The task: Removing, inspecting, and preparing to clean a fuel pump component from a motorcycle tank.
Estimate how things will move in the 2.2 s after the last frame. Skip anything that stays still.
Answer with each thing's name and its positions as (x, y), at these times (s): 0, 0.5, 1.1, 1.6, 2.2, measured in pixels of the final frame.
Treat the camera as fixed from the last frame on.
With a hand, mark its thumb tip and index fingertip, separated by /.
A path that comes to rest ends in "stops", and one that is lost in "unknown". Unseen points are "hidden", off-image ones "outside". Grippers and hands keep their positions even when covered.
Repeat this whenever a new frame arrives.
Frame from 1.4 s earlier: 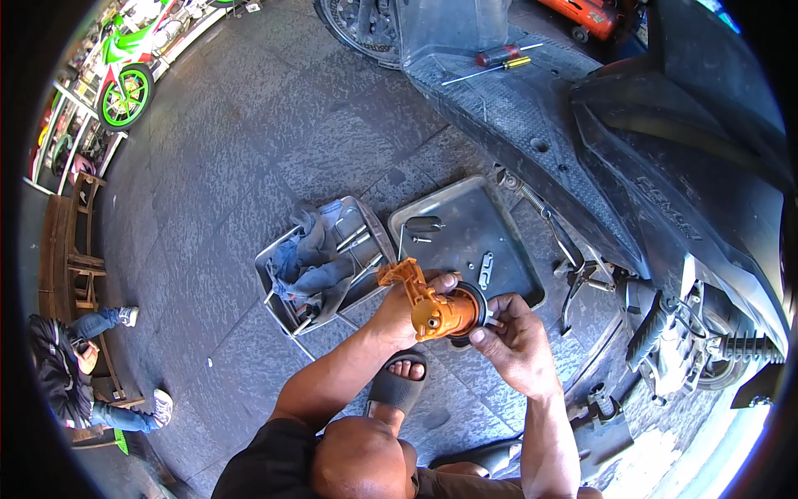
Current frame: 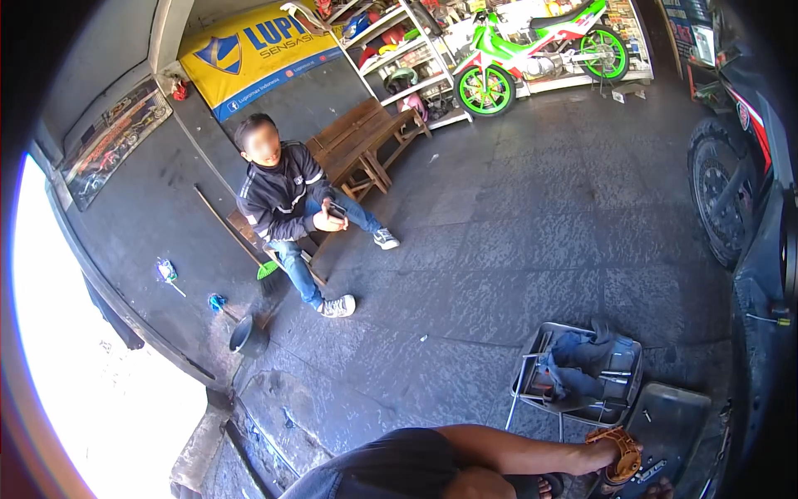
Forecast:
orange fuel pump assembly: (618, 454) (632, 464) (649, 459) (664, 443) (669, 401)
left hand: (640, 448)/(634, 459) (631, 460)/(637, 469) (640, 457)/(651, 455) (650, 437)/(665, 437) (652, 390)/(674, 395)
right hand: (654, 489)/(660, 477) (626, 494)/(642, 476) (615, 481)/(646, 468) (630, 478)/(665, 468) (668, 486)/(652, 498)

